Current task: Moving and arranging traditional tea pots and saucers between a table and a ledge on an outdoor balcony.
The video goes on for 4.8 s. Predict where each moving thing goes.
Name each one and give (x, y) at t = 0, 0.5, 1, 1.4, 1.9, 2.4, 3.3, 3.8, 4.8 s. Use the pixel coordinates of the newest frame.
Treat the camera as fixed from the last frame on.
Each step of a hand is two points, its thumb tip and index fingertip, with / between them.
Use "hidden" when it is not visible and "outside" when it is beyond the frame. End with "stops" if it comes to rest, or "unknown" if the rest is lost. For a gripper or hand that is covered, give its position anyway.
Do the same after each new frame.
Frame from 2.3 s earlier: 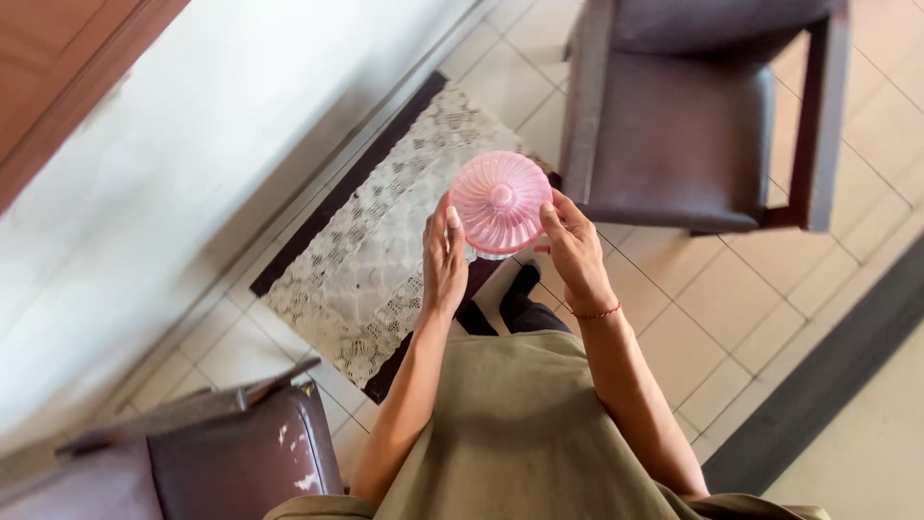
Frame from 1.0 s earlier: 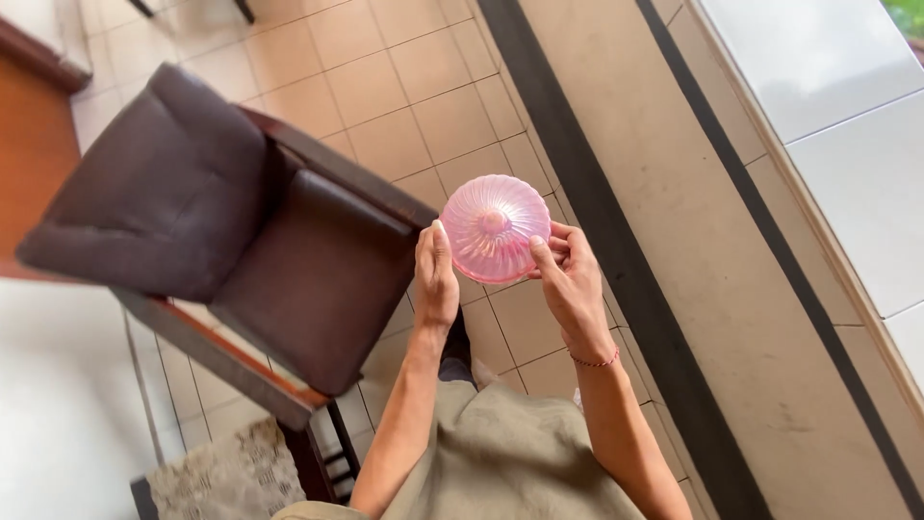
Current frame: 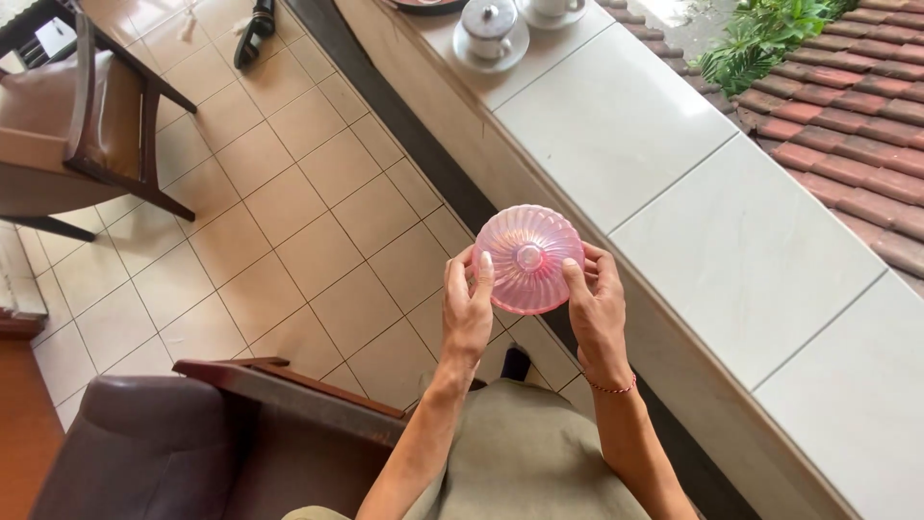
clear jar with pink ribbed lid: (528, 259) (564, 113) (577, 38) (577, 13) (577, 14) (577, 14) (575, 9) stops
left hand: (485, 256)/(484, 245) (531, 89)/(519, 86) (549, 21)/(535, 11) (557, 15)/outside (559, 6)/outside (558, 2)/outside outside outside outside
right hand: (565, 260)/(569, 245) (600, 105)/(605, 103) (613, 26)/(614, 30) outside outside/(612, 2) outside/(613, 2) outside outside outside

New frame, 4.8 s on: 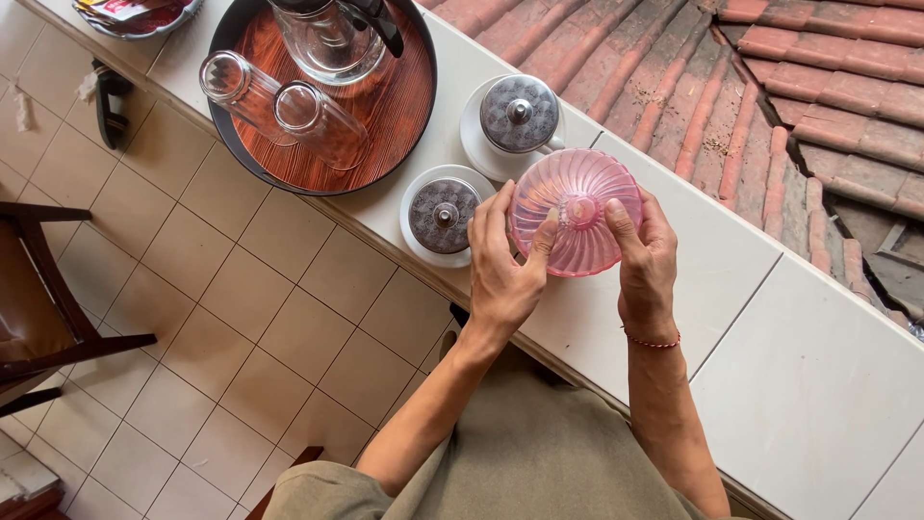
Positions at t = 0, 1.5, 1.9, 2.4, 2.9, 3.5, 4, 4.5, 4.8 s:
clear jar with pink ribbed lid: (575, 212) (577, 206) (568, 209) (555, 217) (555, 217) hidden hidden hidden hidden
left hand: (557, 224)/(507, 184) (550, 214)/(506, 181) (476, 237)/(456, 204) (347, 260)/(346, 237) (247, 288)/(254, 267) (83, 251)/(94, 237) outside outside outside
right hand: (613, 202)/(609, 179) (621, 193)/(617, 172) (607, 196)/(603, 168) (568, 245)/(604, 231) (279, 268)/(281, 248) (82, 188)/(81, 172) outside outside outside

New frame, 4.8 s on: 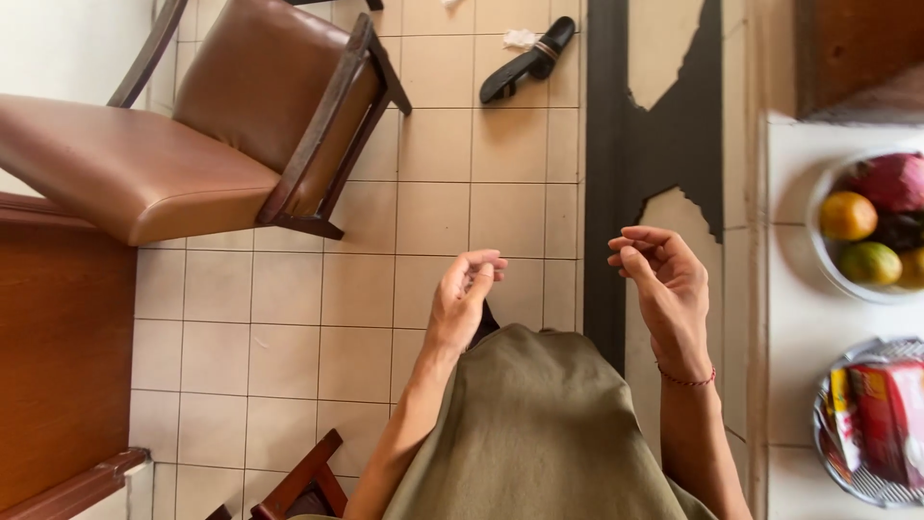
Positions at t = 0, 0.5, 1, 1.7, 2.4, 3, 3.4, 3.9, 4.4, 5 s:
left hand: (489, 267)/(499, 259) (453, 175)/(461, 172) outside outside outside outside outside outside outside outside
right hand: (629, 249)/(625, 234) (575, 136)/(571, 126) outside outside outside outside outside outside outside outside

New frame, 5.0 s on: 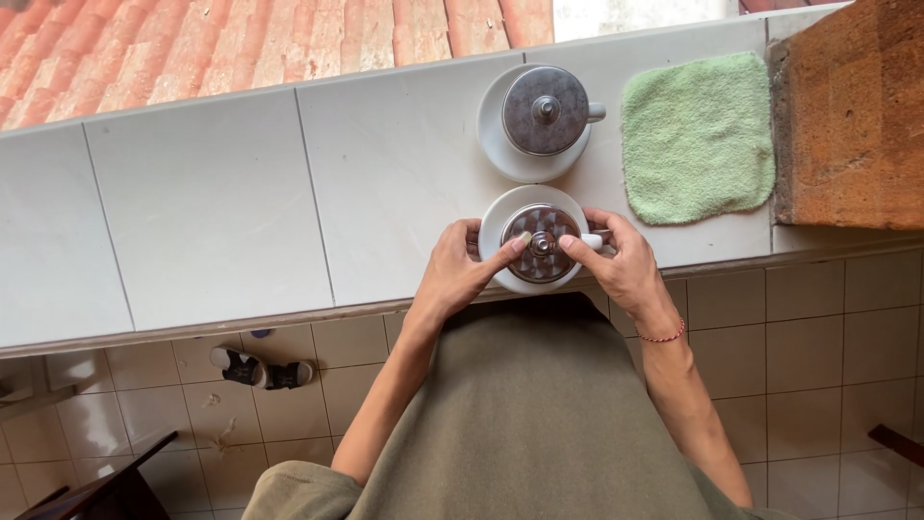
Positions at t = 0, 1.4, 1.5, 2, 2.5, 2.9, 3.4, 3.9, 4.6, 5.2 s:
left hand: (523, 243)/(485, 229) (483, 161)/(475, 155) (478, 183)/(471, 178) (492, 227)/(489, 214) (495, 226)/(491, 213) (498, 225)/(494, 211) stops
right hand: (565, 240)/(580, 215) (594, 154)/(596, 145) (595, 183)/(590, 175) (585, 257)/(582, 213) (591, 242)/(586, 208) (595, 240)/(590, 206) (599, 238)/(591, 202) stops

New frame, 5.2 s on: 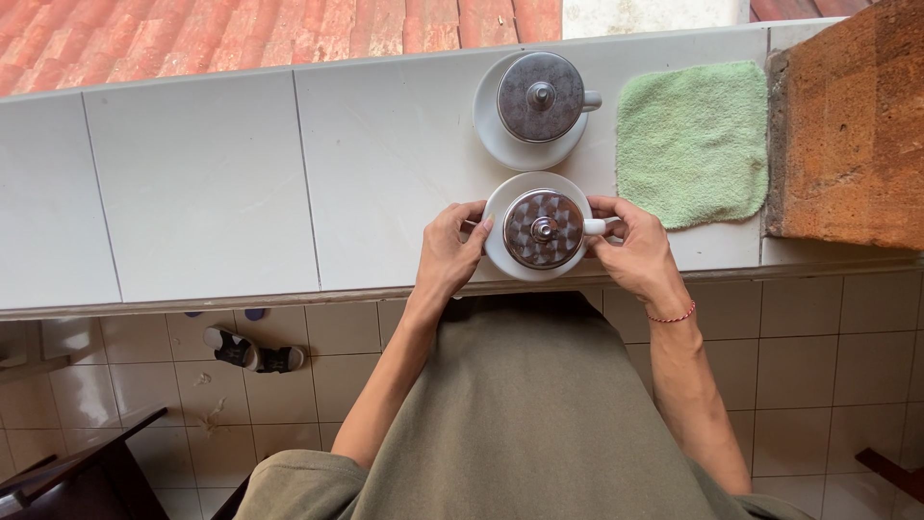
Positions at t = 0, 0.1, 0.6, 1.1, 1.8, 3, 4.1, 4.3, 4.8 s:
left hand: (490, 218)/(491, 206) (490, 217)/(491, 205) (494, 218)/(495, 206) (494, 216)/(494, 206) (479, 191)/(479, 183) (500, 188)/(494, 175) (497, 185)/(494, 172) (499, 185)/(495, 172) (506, 185)/(498, 169)
right hand: (588, 235)/(584, 203) (586, 234)/(583, 203) (592, 232)/(589, 202) (588, 232)/(588, 202) (622, 197)/(616, 173) (566, 185)/(572, 167) stops

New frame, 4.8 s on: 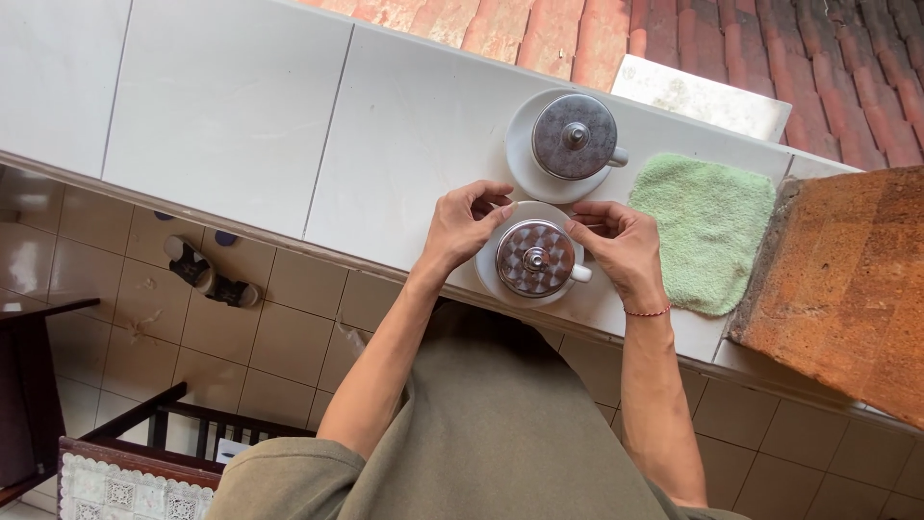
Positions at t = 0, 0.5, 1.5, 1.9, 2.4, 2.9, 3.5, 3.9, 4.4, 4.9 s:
left hand: (511, 207)/(508, 190) (510, 206)/(510, 189) (496, 198)/(494, 189) (475, 209)/(471, 215) (409, 234)/(415, 240) (264, 279)/(275, 287) (136, 364)/(153, 364) (46, 395)/(67, 391) outside outside
right hand: (567, 226)/(574, 209) (570, 226)/(575, 212) (595, 210)/(591, 209) (602, 201)/(608, 212) (628, 258)/(628, 249) (284, 253)/(275, 251) (113, 290)/(151, 313) (75, 288)/(79, 277) outside outside

